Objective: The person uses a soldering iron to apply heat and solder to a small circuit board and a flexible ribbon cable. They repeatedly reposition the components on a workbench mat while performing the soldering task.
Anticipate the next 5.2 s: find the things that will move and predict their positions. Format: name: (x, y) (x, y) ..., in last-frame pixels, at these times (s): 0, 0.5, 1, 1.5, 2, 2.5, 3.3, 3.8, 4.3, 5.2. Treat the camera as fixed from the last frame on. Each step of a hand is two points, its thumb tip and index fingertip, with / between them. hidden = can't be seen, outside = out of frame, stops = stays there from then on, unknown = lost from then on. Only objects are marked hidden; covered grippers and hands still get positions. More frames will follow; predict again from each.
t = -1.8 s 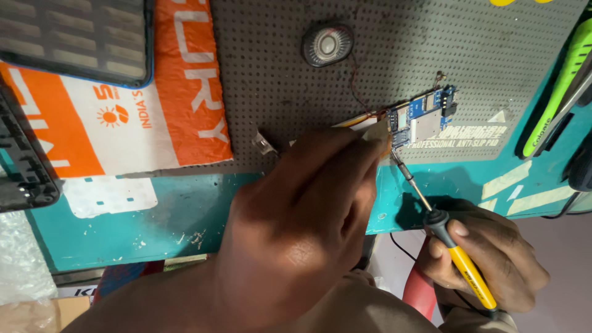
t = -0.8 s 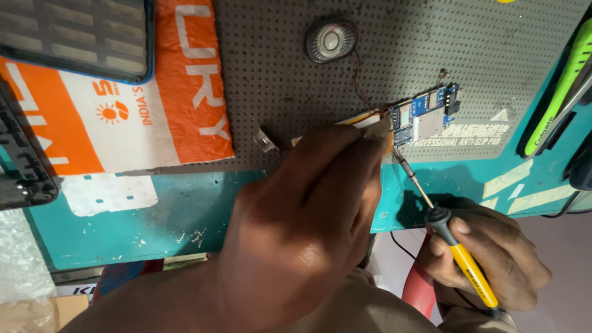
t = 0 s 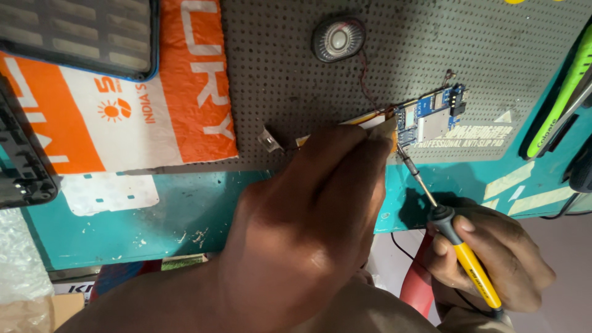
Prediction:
yellow soldering iron: (449, 232) (455, 235) (459, 233) (472, 226) (467, 224) (460, 227) (454, 228) stops
left hand: (374, 170)/(382, 138) (369, 175)/(388, 137) (361, 183)/(412, 139) (360, 179)/(402, 155) (385, 165)/(410, 121) (370, 168)/(386, 127) (370, 166)/(375, 123) (367, 170)/(369, 129) (367, 173)/(371, 129) (376, 162)/(382, 127)
right hand: (444, 228)/(465, 216) (451, 229)/(470, 220) (457, 225)/(478, 214) (461, 227)/(479, 217) (457, 224)/(475, 218) (448, 231)/(468, 222) (443, 225)/(467, 214) (444, 225)/(470, 213) (444, 226)/(470, 211) (440, 231)/(466, 216)

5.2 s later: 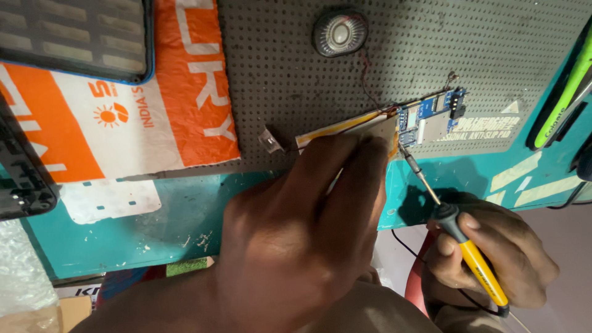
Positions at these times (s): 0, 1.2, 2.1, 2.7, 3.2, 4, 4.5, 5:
right hand: (441, 232)/(467, 215) (441, 228)/(463, 217) (437, 223)/(462, 213) (438, 225)/(459, 214) (438, 218)/(461, 207) (439, 227)/(463, 214) (440, 223)/(464, 209) (443, 222)/(467, 211)

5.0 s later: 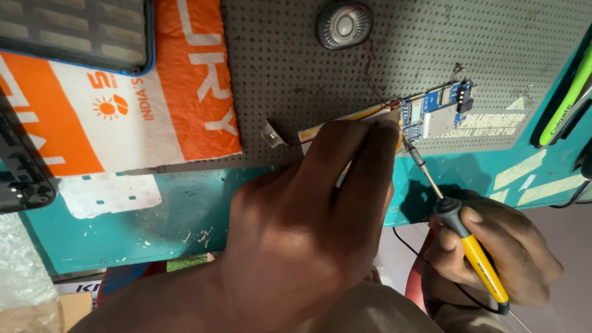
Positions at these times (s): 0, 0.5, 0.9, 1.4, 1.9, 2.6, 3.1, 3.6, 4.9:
yellow soldering iron: (457, 225) (457, 225) (458, 227) (458, 227) (459, 227) (460, 229) (461, 231) (461, 233) (543, 251)
phone circuit board with display and ribbon cable: (400, 121) (399, 122) (400, 122) (401, 123) (404, 123) (404, 124) (407, 125) (407, 126) (435, 165)
left hand: (381, 164)/(382, 119) (384, 167)/(385, 122) (383, 167)/(386, 120) (384, 166)/(385, 122) (384, 169)/(387, 121) (383, 164)/(387, 121) (384, 165)/(391, 122) (383, 166)/(389, 123) (392, 191)/(428, 178)
right hand: (449, 220)/(474, 208) (451, 220)/(474, 208) (453, 219)/(476, 208) (454, 220)/(477, 207) (456, 221)/(476, 207) (452, 225)/(477, 208) (450, 230)/(477, 210) (449, 237)/(475, 214) (553, 270)/(552, 235)

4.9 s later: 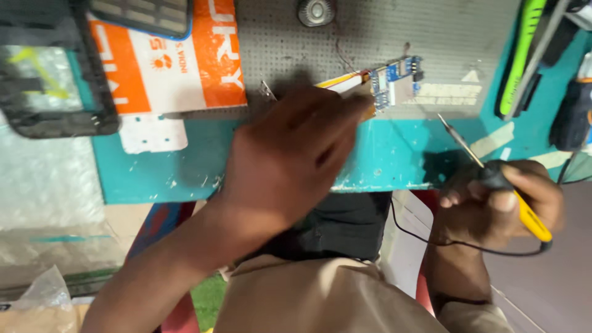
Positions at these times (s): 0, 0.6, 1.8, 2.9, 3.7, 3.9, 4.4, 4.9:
yellow soldering iron: (501, 189) (514, 200) (485, 187) (434, 190) (429, 191) (427, 190) stops
phone circuit board with display and ribbon cable: (370, 92) (409, 132) (409, 110) (386, 73) (379, 71) stops
left hand: (350, 121)/(363, 96) (377, 139)/(414, 115) (392, 141)/(391, 113) (371, 112)/(375, 79) (364, 115)/(368, 74) (364, 113)/(367, 75) (365, 115)/(368, 75) (363, 109)/(365, 74)
right hand: (508, 199)/(509, 176) (522, 204)/(511, 179) (471, 183)/(501, 165) (427, 192)/(446, 182) (425, 190)/(442, 182) (424, 186)/(442, 179) (424, 187)/(440, 179) (418, 191)/(438, 182)

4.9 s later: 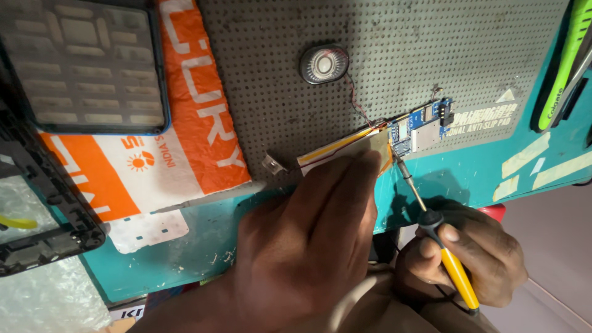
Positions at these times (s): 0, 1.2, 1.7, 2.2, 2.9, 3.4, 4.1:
yellow soldering iron: (436, 234) (426, 238) (426, 237) (428, 238) (431, 241) (442, 246) (557, 280)
phone circuit board with display and ribbon cable: (385, 143) (386, 145) (388, 143) (387, 143) (388, 144) (390, 148) (448, 281)
left hand: (366, 184)/(368, 153) (385, 195)/(379, 154) (383, 193)/(382, 153) (380, 189)/(381, 151) (379, 188)/(382, 152) (375, 195)/(379, 165) (381, 258)/(482, 280)
right hand: (429, 238)/(451, 226) (412, 236)/(434, 232) (414, 237)/(436, 234) (417, 235)/(437, 232) (421, 238)/(440, 237) (436, 254)/(451, 240) (566, 292)/(567, 267)

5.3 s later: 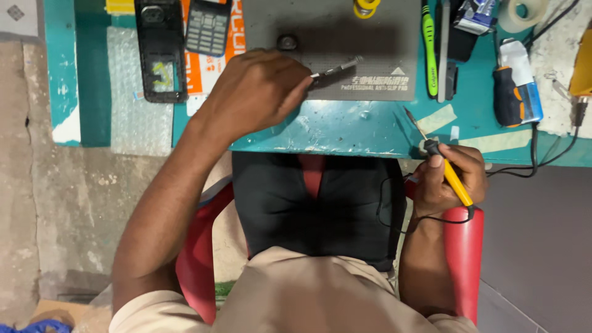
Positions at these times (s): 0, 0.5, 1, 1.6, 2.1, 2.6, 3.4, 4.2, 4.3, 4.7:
yellow soldering iron: (440, 159) (433, 160) (432, 152) (430, 152) (401, 147) (380, 116) (368, 113) stops
phone circuit board with display and ribbon cable: (316, 77) (344, 79) (315, 70) (316, 74) (313, 69) (317, 65) (300, 50) (293, 49) stops
left hand: (309, 81)/(302, 79) (343, 58)/(346, 61) (305, 85)/(298, 49) (298, 125)/(295, 113) (302, 96)/(286, 53) (298, 98)/(292, 54) (298, 88)/(287, 58) (295, 77)/(281, 51) stops
right hand: (436, 156)/(446, 148) (429, 156)/(436, 150) (428, 149)/(436, 145) (425, 151)/(435, 144) (395, 143)/(405, 132) (376, 112)/(385, 102) (362, 113)/(373, 101) stops

